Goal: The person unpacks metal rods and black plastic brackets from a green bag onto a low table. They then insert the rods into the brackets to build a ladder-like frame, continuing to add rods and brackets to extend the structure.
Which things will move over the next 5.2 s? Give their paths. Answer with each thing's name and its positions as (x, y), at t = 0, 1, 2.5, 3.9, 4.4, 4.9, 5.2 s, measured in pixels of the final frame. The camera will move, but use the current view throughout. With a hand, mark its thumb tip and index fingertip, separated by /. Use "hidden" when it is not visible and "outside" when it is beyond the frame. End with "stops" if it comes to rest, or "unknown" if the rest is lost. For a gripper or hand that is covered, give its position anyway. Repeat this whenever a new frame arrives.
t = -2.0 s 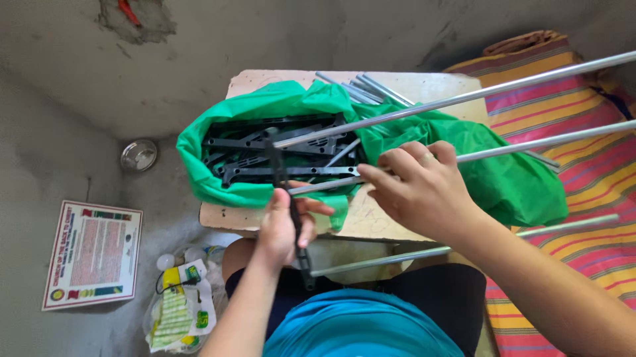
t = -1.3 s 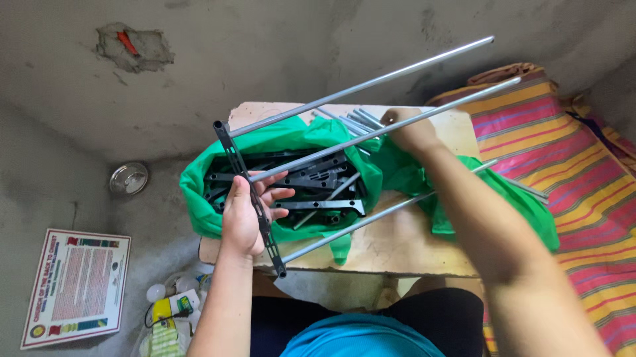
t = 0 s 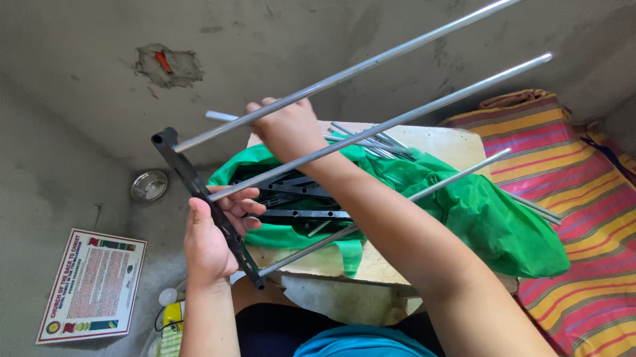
rack frame of metal rods on a black bracket: (343, 144) (383, 166) (408, 178) (428, 180) (427, 189) (421, 209) (422, 208)
silver metal rod: (343, 141) (492, 232) (496, 297) (463, 243) (461, 239) (460, 249) (462, 251)
left hand: (189, 200)/(230, 190) (263, 201)/(287, 199) (314, 249)/(321, 236) (308, 250)/(321, 236) (312, 250)/(328, 241) (314, 239)/(332, 247) (311, 238)/(333, 247)
right hand: (255, 125)/(258, 122) (403, 255)/(390, 245) (413, 272)/(410, 257) (377, 251)/(368, 240) (382, 254)/(366, 238) (373, 263)/(359, 248) (373, 266)/(355, 251)

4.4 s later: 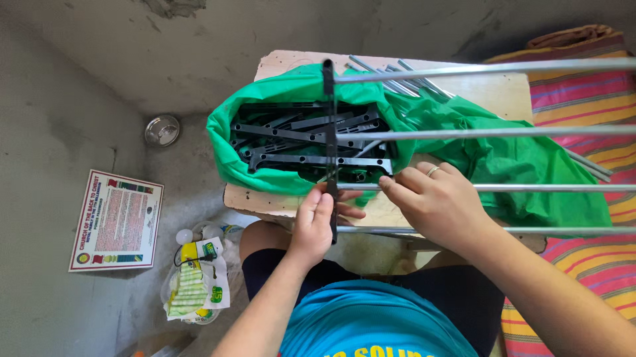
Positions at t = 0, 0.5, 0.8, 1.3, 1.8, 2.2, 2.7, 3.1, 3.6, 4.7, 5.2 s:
rack frame of metal rods on a black bracket: (457, 134) (447, 158) (450, 157) (458, 158) (464, 146) (456, 130) (451, 137) (430, 90) (477, 90) (461, 118) (467, 178)
silver metal rod: (492, 187) (488, 200) (491, 202) (492, 208) (498, 197) (489, 183) (485, 188) (486, 144) (557, 78) (506, 64) (432, 155)
left hand: (325, 194)/(343, 187) (328, 185)/(347, 195) (326, 184)/(348, 195) (329, 192)/(355, 199) (322, 191)/(347, 198) (298, 186)/(328, 191) (298, 189)/(327, 193) (302, 187)/(320, 184) (333, 177)/(351, 171) (356, 139)/(365, 138) (380, 196)/(391, 192)
right hand: (400, 200)/(384, 183) (389, 212)/(375, 195) (389, 213)/(371, 198) (380, 215)/(377, 207) (375, 213)/(380, 203) (428, 195)/(431, 184) (407, 197)/(428, 198) (416, 174)/(424, 162) (542, 164)/(546, 145) (537, 117)/(524, 105) (539, 83)/(538, 63)

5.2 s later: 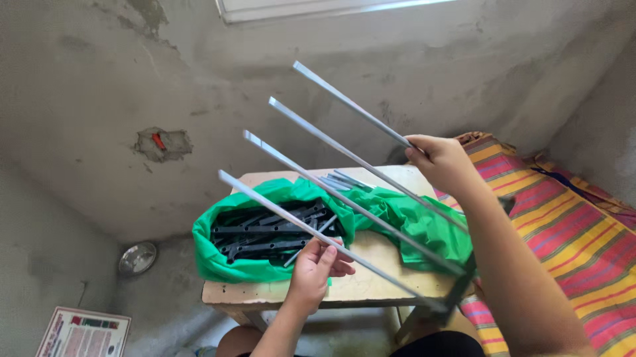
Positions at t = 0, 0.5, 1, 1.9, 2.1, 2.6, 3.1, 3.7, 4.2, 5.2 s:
rack frame of metal rods on a black bracket: (373, 213) (390, 210) (394, 199) (386, 203) (386, 203) (386, 203) (386, 203) (386, 203) (386, 203) (383, 213)
silver metal rod: (353, 205) (382, 228) (387, 219) (378, 214) (378, 214) (378, 214) (378, 214) (378, 214) (378, 214) (381, 230)
black plastic bracket: hidden hidden hidden (263, 212) (269, 216) (295, 204) (324, 247) (316, 274) (282, 283) (280, 267)
left hand: (331, 248)/(340, 245) (361, 264)/(377, 264) (362, 262)/(380, 261) (263, 230)/(265, 214) (264, 223)/(266, 216) (282, 219)/(284, 205) (334, 256)/(347, 250) (292, 249)/(303, 239) (263, 234)/(275, 228) (261, 212)/(269, 209)
right hand: (407, 152)/(404, 142) (383, 171)/(382, 165) (383, 166)/(379, 162) (369, 310)/(347, 281) (364, 326)/(351, 309) (373, 279)/(364, 251) (355, 284)/(348, 258) (340, 319)/(335, 298) (349, 202)/(347, 196) (327, 179)/(327, 173)

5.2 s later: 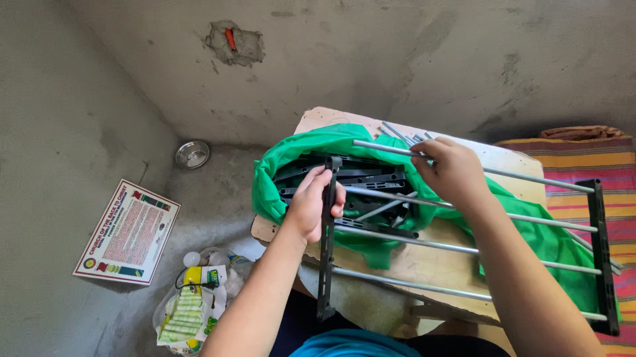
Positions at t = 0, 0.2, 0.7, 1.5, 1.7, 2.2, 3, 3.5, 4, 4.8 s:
rack frame of metal rods on a black bracket: (477, 230) (481, 233) (480, 237) (490, 241) (489, 241) (493, 241) (488, 240) (474, 241) (481, 241) (476, 239)
silver metal rod: (467, 250) (471, 254) (469, 259) (476, 261) (478, 263) (482, 262) (477, 262) (470, 265) (474, 264) (460, 270)
black plastic bracket: (328, 238) (327, 231) (325, 216) (324, 229) (314, 229) (313, 233) (321, 228) (332, 215) (324, 207) (318, 214)
left hand: (326, 172)/(334, 171) (327, 165)/(335, 162) (330, 150)/(342, 152) (319, 139)/(333, 137) (312, 134)/(342, 145) (313, 136)/(338, 153) (314, 148)/(340, 147) (330, 169)/(344, 140) (324, 134)/(343, 145) (321, 147)/(332, 153)
right hand: (413, 160)/(415, 152) (408, 164)/(409, 157) (405, 166)/(403, 160) (401, 170)/(399, 167) (398, 173)/(397, 169) (400, 177)/(393, 167) (395, 174)/(394, 169) (387, 172)/(394, 168) (363, 164)/(369, 158) (370, 173)/(379, 168)

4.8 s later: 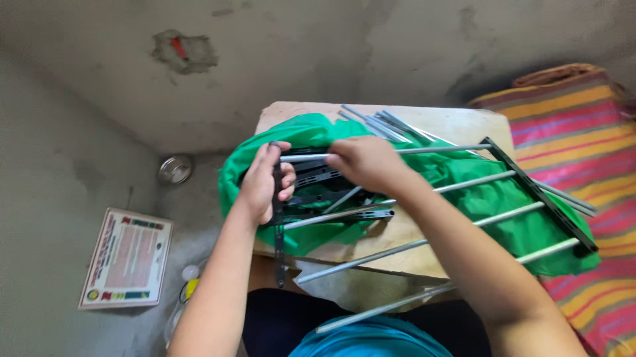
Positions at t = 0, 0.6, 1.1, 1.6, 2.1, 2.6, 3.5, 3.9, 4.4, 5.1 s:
rack frame of metal rods on a black bracket: (432, 208) (418, 206) (416, 207) (411, 213) (411, 213) (411, 213) (418, 194) (419, 193) (417, 191) (412, 192)
silver metal rod: (422, 242) (422, 233) (420, 232) (413, 239) (413, 239) (413, 239) (418, 219) stops
black plastic bracket: (278, 214) (275, 217) (280, 222) (274, 229) (274, 229) (274, 229) (269, 199) (271, 206) (270, 213) (267, 213)
left hand: (271, 145)/(286, 148) (271, 156)/(277, 167) (284, 204)/(281, 186) (289, 198)/(252, 176) (346, 224)/(346, 214) (335, 223)/(327, 206) (268, 167)/(278, 175) (268, 169)/(275, 179) stops
right hand: (325, 161)/(334, 154) (331, 223)/(325, 214) (330, 220)/(322, 205) (355, 185)/(335, 162) (416, 190)/(341, 166) (344, 203)/(332, 182) (329, 185)/(320, 177) (328, 185)/(320, 178) (329, 183)/(321, 176) (328, 187)/(321, 181)

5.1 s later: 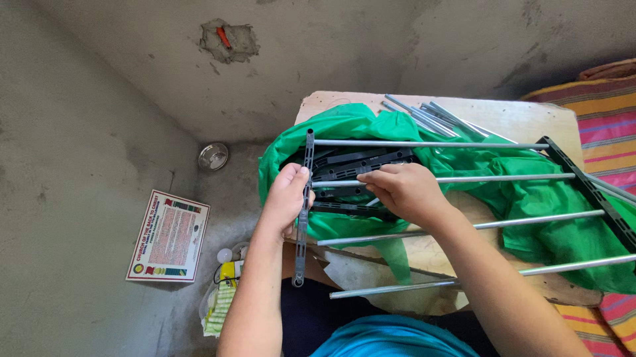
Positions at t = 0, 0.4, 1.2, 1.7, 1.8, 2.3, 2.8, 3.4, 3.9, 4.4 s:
black plastic bracket: (304, 208) (303, 211) (299, 211) (298, 213) (298, 212) (299, 214) (307, 215) (315, 222) (316, 216) (308, 218)
left hand: (305, 168)/(310, 177) (305, 171)/(310, 180) (297, 172)/(301, 180) (295, 171)/(299, 180) (295, 171)/(300, 180) (295, 171)/(301, 179) (304, 176)/(308, 184) (316, 183)/(313, 192) (315, 179)/(314, 186) (303, 177)/(310, 187)
right hand: (367, 187)/(360, 180) (366, 186)/(361, 180) (366, 182)/(362, 178) (363, 185)/(358, 179) (363, 185)/(358, 178) (364, 185)/(357, 178) (363, 188)/(358, 182) (359, 196)/(365, 192) (354, 190)/(365, 186) (370, 249)/(368, 236)

